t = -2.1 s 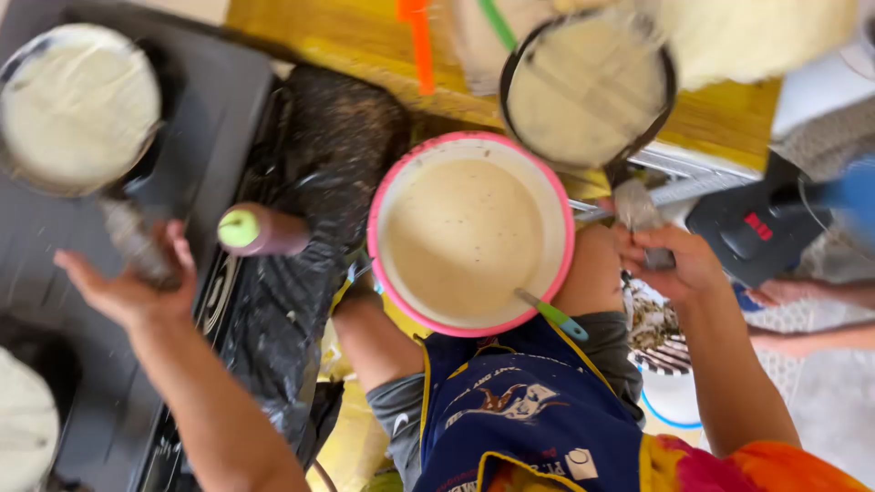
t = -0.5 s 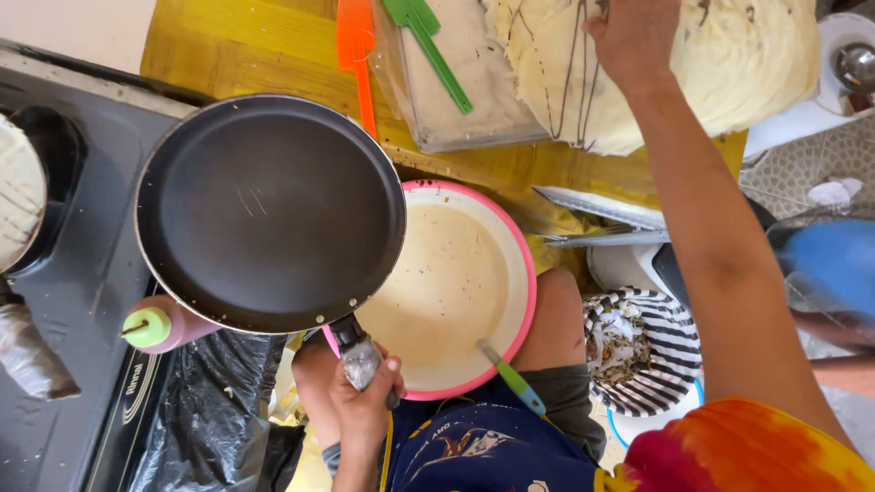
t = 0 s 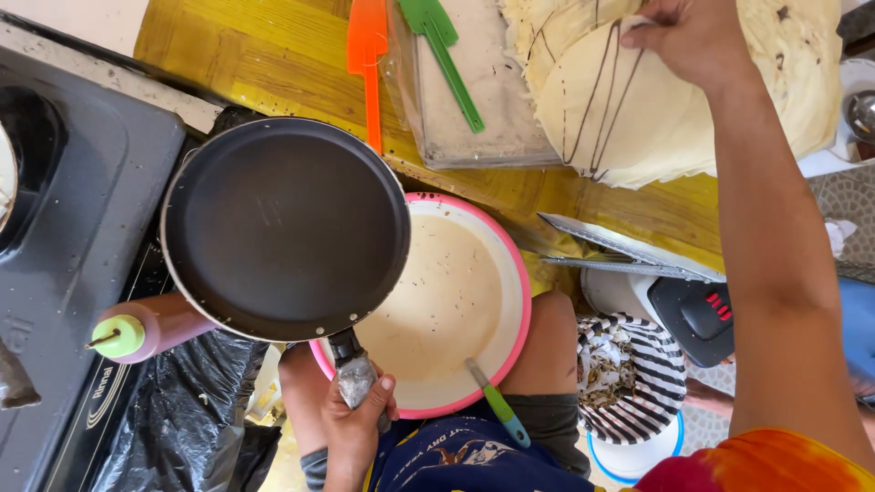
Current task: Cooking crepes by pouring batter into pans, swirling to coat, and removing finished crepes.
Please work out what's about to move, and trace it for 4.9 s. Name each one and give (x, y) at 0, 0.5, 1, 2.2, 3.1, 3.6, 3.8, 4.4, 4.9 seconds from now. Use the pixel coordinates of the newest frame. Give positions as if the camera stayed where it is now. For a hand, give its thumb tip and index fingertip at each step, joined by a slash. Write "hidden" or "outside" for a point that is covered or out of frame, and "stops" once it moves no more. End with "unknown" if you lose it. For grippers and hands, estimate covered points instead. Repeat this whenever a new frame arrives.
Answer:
black frying pan with wrapped handle: (286, 230) (223, 256) outside (242, 394) (335, 367) (353, 347) (359, 356) (328, 341) (389, 375)
ladle with green handle: (494, 398) (494, 398) (494, 398) (494, 398) (492, 348) (507, 368) (456, 375) (394, 389) (440, 376)
squeeze bottle with green cap: (150, 327) (137, 330) (124, 334) (336, 361) (154, 344) stops
thin crepe with chocolate lines: (626, 98) (629, 130) stops
left hand: (389, 379)/(379, 379) (357, 429)/(348, 421) outside outside (339, 479)/(329, 476) (334, 438)/(309, 454) (334, 434)/(333, 451) (348, 452)/(370, 457) (355, 440)/(367, 458)
right hand: (623, 38)/(634, 29) (512, 184)/(501, 166) (113, 342)/(136, 277) (305, 360)/(344, 296) (511, 366)/(514, 370) (567, 423)/(559, 388) (521, 433)/(504, 413) (475, 462)/(444, 450) (505, 452)/(492, 432)

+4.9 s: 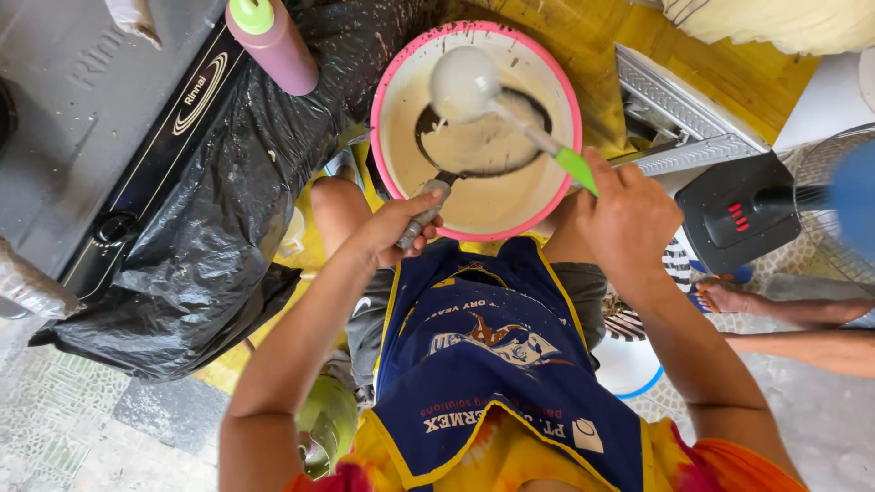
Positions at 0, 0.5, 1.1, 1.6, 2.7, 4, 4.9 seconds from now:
black frying pan with wrapped handle: (483, 133) (502, 134) (526, 131) (480, 130) (475, 142) (62, 144) outside
ladle with green handle: (533, 134) (594, 127) (582, 118) (579, 114) (544, 197) hidden (556, 226)
left hand: (439, 190)/(438, 223) (451, 240)/(435, 253) (479, 254)/(468, 265) (439, 230)/(429, 248) (385, 211)/(376, 223) (161, 290)/(184, 310) (232, 302)/(286, 303)
right hand: (593, 187)/(591, 154) (632, 193)/(644, 166) (653, 182)/(633, 150) (631, 179)/(635, 140) (573, 214)/(570, 218) outside (720, 101)/(763, 58)

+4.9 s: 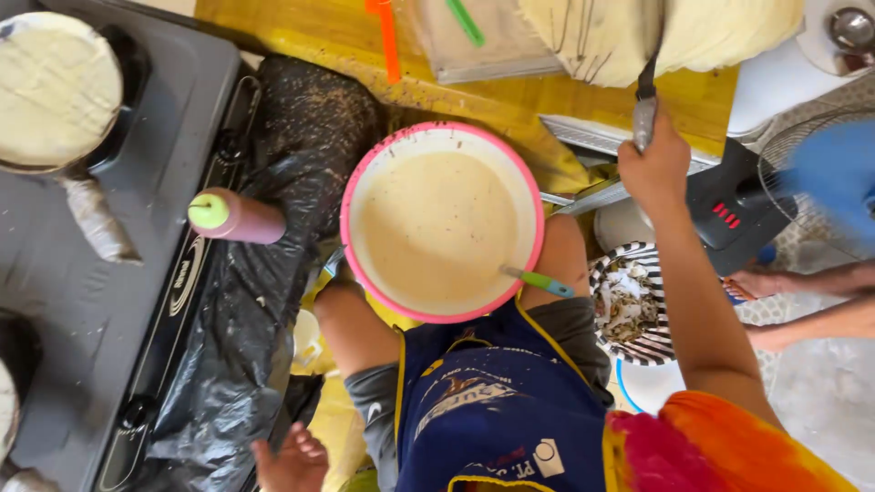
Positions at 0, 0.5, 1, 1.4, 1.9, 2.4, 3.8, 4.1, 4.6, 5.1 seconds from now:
black frying pan with wrapped handle: (651, 25) (606, 14) (549, 15) (243, 140) (122, 409) (394, 257) (319, 249) (104, 407) (346, 269) (382, 251)
ladle with green handle: (533, 279) (533, 279) (533, 279) (533, 279) (533, 279) (533, 279) (533, 279) (523, 278) (508, 276) (523, 222)
squeeze bottle with green cap: (238, 217) (238, 217) (238, 217) (234, 217) (229, 217) (454, 284) (338, 219) (221, 242) stops
left hand: (249, 435)/(300, 421) (275, 401)/(311, 398) (312, 362)/(342, 364) (441, 296)/(385, 247) (277, 472)/(283, 476) (403, 364)/(406, 379) (353, 368)/(352, 387) (286, 463)/(293, 478) (373, 403)/(368, 421) (387, 361)/(380, 380)
right hand: (633, 142)/(657, 95) (646, 119)/(669, 63) (686, 47)/outside (429, 223)/(392, 257) (230, 262)/(229, 170) (436, 323)/(436, 267) (326, 224)/(333, 181) (225, 257)/(224, 198) (496, 273)/(512, 268) (545, 229)/(557, 233)

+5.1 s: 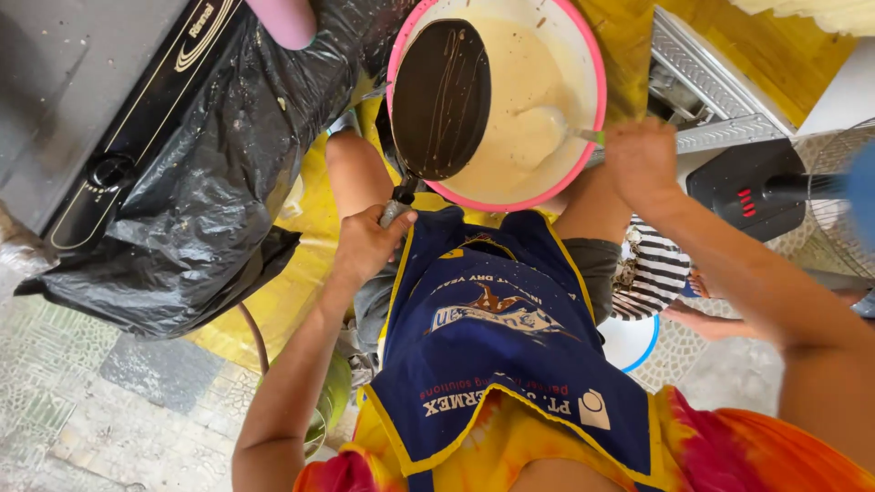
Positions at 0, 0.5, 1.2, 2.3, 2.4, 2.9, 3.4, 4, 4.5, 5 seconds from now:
black frying pan with wrapped handle: (440, 100) (453, 78) (429, 57) (519, 111) (516, 98) (536, 100) (512, 110) (503, 92) (482, 98) outside
ladle with green handle: (581, 134) (582, 131) (555, 34) (585, 105) (612, 95) (587, 97) (559, 175) (539, 191) (550, 197) (561, 202)
left hand: (416, 215)/(399, 235) (414, 170)/(381, 199) (407, 172)/(424, 197) (480, 200)/(463, 214) (476, 205)/(461, 215) (488, 211)/(477, 224) (423, 192)/(409, 202) (430, 200)/(411, 197) (447, 202)/(434, 222) outside
right hand: (614, 141)/(622, 150) (659, 162)/(652, 128) (635, 93)/(626, 55) (640, 159)/(645, 133) (660, 166)/(674, 132) (650, 161)/(657, 125) (595, 197)/(598, 197) (549, 214)/(544, 191) outside outside

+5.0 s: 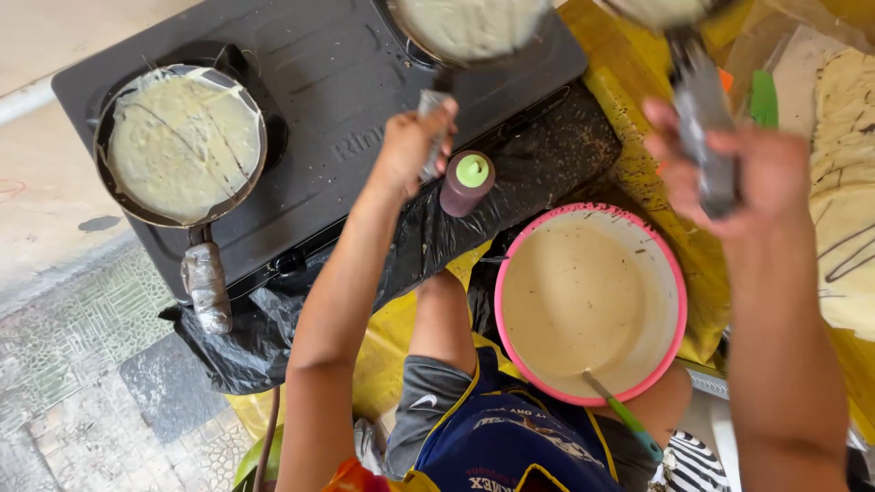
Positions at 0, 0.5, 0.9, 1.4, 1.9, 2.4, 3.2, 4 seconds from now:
black frying pan with wrapped handle: (663, 8) (751, 248) outside outside (610, 229) (334, 198) (565, 318) (440, 237)
black frying pan with wrapped handle: (468, 16) (422, 6) (422, 6) (422, 6) (422, 6) hidden hidden hidden
squeeze bottle with green cap: (466, 184) (466, 184) (466, 184) (466, 184) (466, 184) (466, 184) (621, 342) (584, 236)
thin crepe with chocolate lines: (663, 7) (762, 247) (813, 271) (867, 297) stops
left hand: (451, 105)/(452, 134) (419, 75)/(437, 95) (456, 360)/(437, 398) (515, 371)/(496, 404) (541, 391)/(507, 398) (443, 374)/(432, 364) (502, 404)/(489, 419) (425, 398)/(418, 411)
right hand: (712, 146)/(674, 106) (804, 394)/(745, 350) (807, 368)/outside outside unknown

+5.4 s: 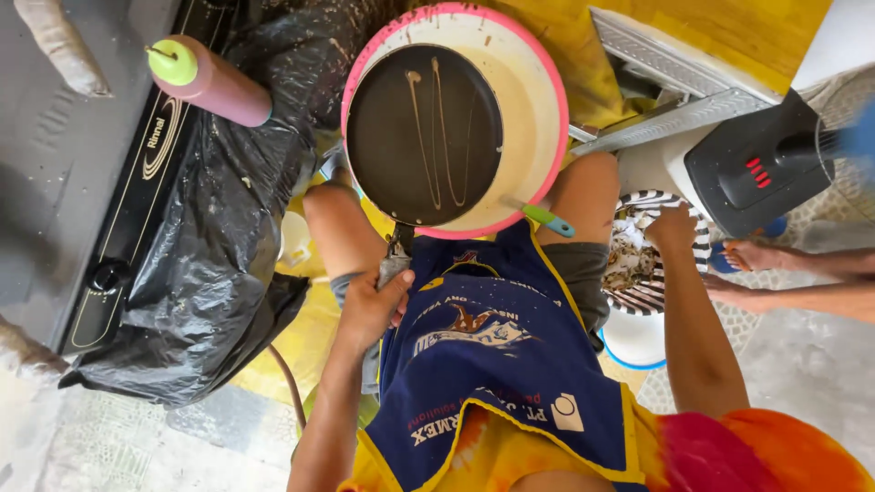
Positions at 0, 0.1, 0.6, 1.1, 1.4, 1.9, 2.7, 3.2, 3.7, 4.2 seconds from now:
black frying pan with wrapped handle: (424, 135) (415, 139) (408, 144) (416, 124) (417, 109) (402, 109) (478, 145) (492, 123) (437, 107) (440, 156)
ladle with green handle: (536, 213) (536, 213) (540, 157) (551, 161) (508, 135) (487, 107) (533, 139) (578, 117) (580, 105) (518, 204)
left hand: (409, 273)/(405, 295) (404, 274)/(400, 295) (385, 251)/(365, 276) (381, 219)/(359, 241) (384, 198)/(387, 224) (404, 231)/(423, 248) (441, 218)/(430, 239) (450, 242)/(445, 256) (407, 226)/(389, 245) (375, 240)/(377, 244)
right hand: (658, 218)/(659, 203) (637, 211)/(643, 190) (574, 170)/(574, 174) (615, 185)/(614, 152) (577, 167)/(565, 145) (572, 152)/(551, 123) (579, 183)/(587, 155) (628, 180)/(632, 149) (615, 158)/(630, 135) (538, 200)/(550, 198)

